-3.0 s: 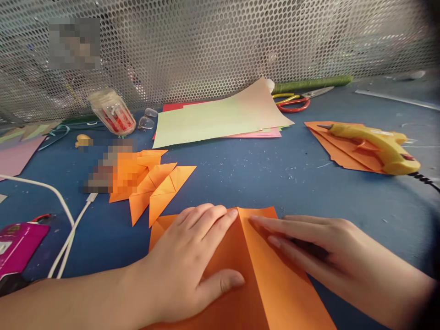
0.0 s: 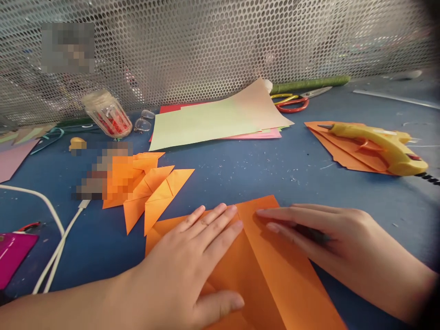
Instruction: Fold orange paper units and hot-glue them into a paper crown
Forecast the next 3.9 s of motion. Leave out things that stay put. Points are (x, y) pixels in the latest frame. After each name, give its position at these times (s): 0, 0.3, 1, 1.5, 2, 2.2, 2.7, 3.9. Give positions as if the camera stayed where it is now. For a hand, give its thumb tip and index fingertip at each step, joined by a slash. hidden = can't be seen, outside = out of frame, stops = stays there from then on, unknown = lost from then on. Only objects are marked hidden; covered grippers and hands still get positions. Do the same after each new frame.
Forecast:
orange square paper sheet: (210, 274) (208, 272) (203, 251) (205, 250) (205, 250) (204, 249) (199, 238) (201, 239)
orange paper strip: (283, 258) (281, 261) (271, 240) (274, 235) (278, 237) (281, 238) (272, 216) (269, 216)
left hand: (245, 304)/(244, 225) (245, 298)/(244, 223) (234, 257)/(240, 217) (219, 252)/(248, 244) (254, 327)/(256, 249) (253, 325)/(262, 262) (242, 283)/(258, 245) outside/(271, 269)
right hand: (275, 219)/(257, 219) (275, 223)/(256, 227) (276, 226)/(254, 228) (273, 231)/(254, 226) (279, 234)/(258, 232) (281, 234)/(258, 233) (276, 237)/(260, 236) (284, 241)/(261, 243)

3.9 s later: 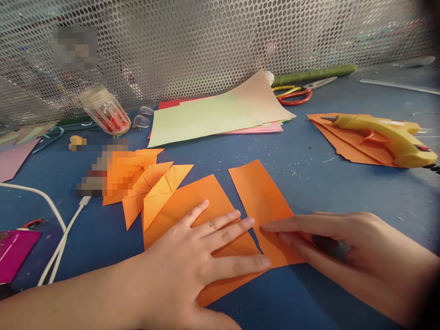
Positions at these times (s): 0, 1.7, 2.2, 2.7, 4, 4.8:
orange square paper sheet: (199, 234) (215, 294) (221, 267) (214, 258) (219, 256) (220, 256)
orange paper strip: (268, 211) (283, 150) stops
right hand: (283, 235)/(260, 238) outside/(238, 321) (229, 245)/(238, 262) (236, 253)/(224, 227) (251, 270)/(238, 249) (249, 307)/(206, 287)

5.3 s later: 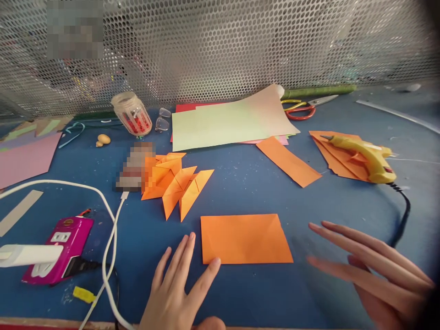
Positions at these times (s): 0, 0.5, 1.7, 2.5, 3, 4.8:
orange square paper sheet: (245, 238) (255, 246) (252, 204) (248, 195) (249, 191) (250, 227)
left hand: (216, 312)/(218, 258) (203, 312)/(226, 270) (213, 211)/(225, 206) (215, 212)/(226, 206) (216, 214)/(223, 204) (219, 214)/(216, 198)
right hand: (341, 279)/(302, 259) (241, 250)/(219, 214) (246, 216)/(241, 217) (245, 196)/(264, 215) (248, 193)/(251, 175) (241, 191)/(232, 180)

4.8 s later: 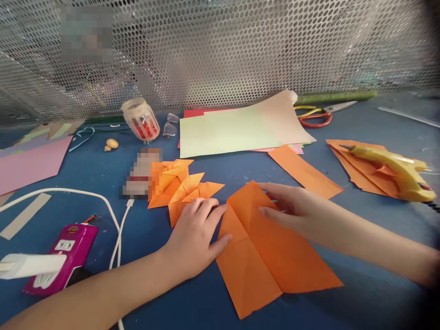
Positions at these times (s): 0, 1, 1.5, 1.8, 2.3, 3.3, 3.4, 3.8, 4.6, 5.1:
orange square paper sheet: (265, 246) (258, 250) (260, 252) (260, 253) (259, 254) (261, 253) (259, 254) (251, 255) stops
left hand: (229, 229)/(226, 210) (226, 229)/(234, 209) (227, 238)/(243, 225) (227, 241)/(245, 224) (240, 264)/(248, 226) (246, 283)/(244, 224) (242, 268)/(234, 223) (220, 238)/(232, 229) (219, 224)/(237, 208) (218, 225)/(237, 207)
right hand: (254, 205)/(242, 191) (266, 225)/(237, 218) (269, 227)/(239, 216) (270, 226)/(239, 218) (271, 230)/(237, 219) (263, 230)/(247, 203) (265, 224)/(248, 205) (260, 208)/(246, 198) (271, 221)/(249, 209) (271, 219)/(244, 212)

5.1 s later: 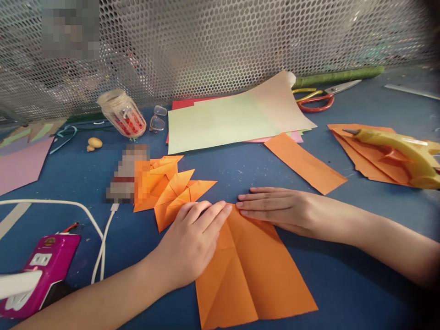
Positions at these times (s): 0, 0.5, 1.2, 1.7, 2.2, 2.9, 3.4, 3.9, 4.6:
left hand: (209, 228)/(230, 207) (209, 229)/(230, 207) (209, 227)/(229, 206) (208, 225)/(229, 208) (210, 225)/(230, 205) (225, 232)/(230, 205) (232, 243)/(229, 210) (233, 245)/(229, 210) (236, 255)/(228, 212)
right hand: (268, 220)/(237, 213) (269, 222)/(236, 212) (273, 220)/(238, 214) (260, 218)/(233, 203) (259, 217)/(230, 203) (265, 207)/(279, 215) (257, 215)/(240, 216) (256, 238)/(234, 220) (253, 229)/(257, 240)

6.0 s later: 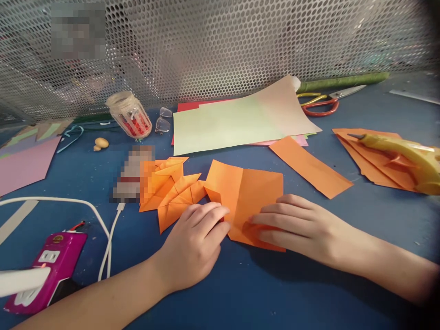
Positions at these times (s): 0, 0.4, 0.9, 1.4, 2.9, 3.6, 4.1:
orange square paper sheet: (244, 204) (237, 202) (234, 201) stops
left hand: (214, 229)/(230, 229) (218, 228)/(228, 234) (214, 222)/(231, 233) (234, 234)/(239, 238) (220, 246)/(245, 244) (220, 248)/(248, 238) (217, 248)/(248, 239)
right hand: (279, 234)/(259, 239) (275, 231)/(258, 234) (270, 233)/(263, 237) (265, 227)/(269, 234) (265, 216)/(275, 221) (257, 225)/(263, 213) (272, 215)/(269, 225)

